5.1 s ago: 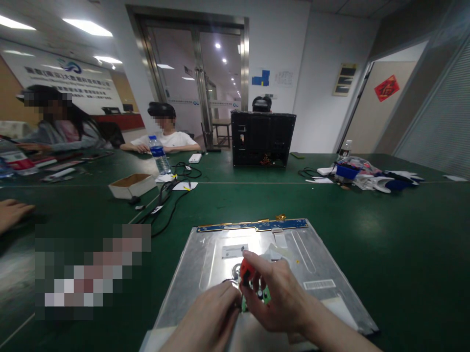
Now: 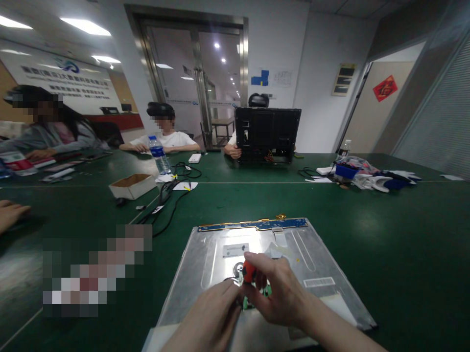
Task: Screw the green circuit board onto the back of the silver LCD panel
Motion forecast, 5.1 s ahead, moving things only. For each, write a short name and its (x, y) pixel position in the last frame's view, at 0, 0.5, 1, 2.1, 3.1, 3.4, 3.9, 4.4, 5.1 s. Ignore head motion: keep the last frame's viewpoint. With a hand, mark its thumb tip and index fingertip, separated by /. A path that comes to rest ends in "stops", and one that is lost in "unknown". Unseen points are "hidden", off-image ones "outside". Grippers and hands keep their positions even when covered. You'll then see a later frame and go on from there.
right hand: (249, 286)/(242, 260) (248, 288)/(244, 261) (251, 285)/(244, 259) (238, 295)/(245, 284) (245, 283)/(243, 272) (233, 289)/(247, 269) (242, 293)/(240, 271) (245, 298)/(239, 270) (236, 291)/(240, 273)

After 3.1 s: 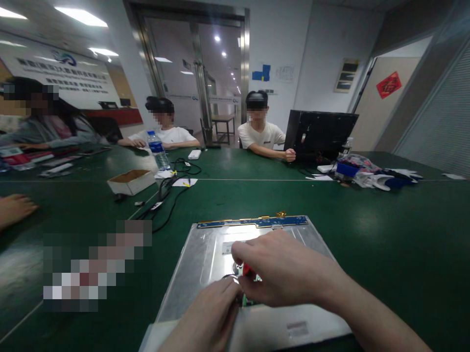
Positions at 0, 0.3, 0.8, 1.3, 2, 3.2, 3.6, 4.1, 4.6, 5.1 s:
right hand: (244, 281)/(243, 271) (232, 287)/(246, 268) (241, 292)/(239, 269) (244, 297)/(238, 269) (236, 290)/(239, 271) (241, 287)/(242, 272) (236, 295)/(244, 271) (242, 291)/(240, 271) (242, 293)/(241, 273) (243, 288)/(239, 272)

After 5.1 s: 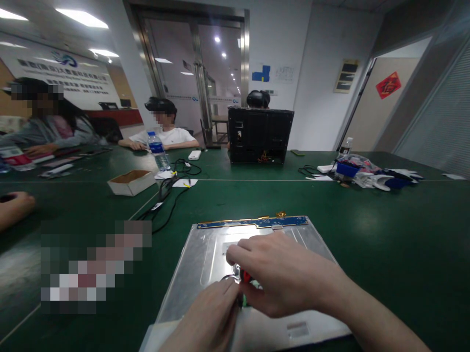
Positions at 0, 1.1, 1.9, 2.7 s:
right hand: (242, 288)/(239, 272) (242, 287)/(239, 272) (238, 303)/(244, 271) (240, 284)/(246, 273)

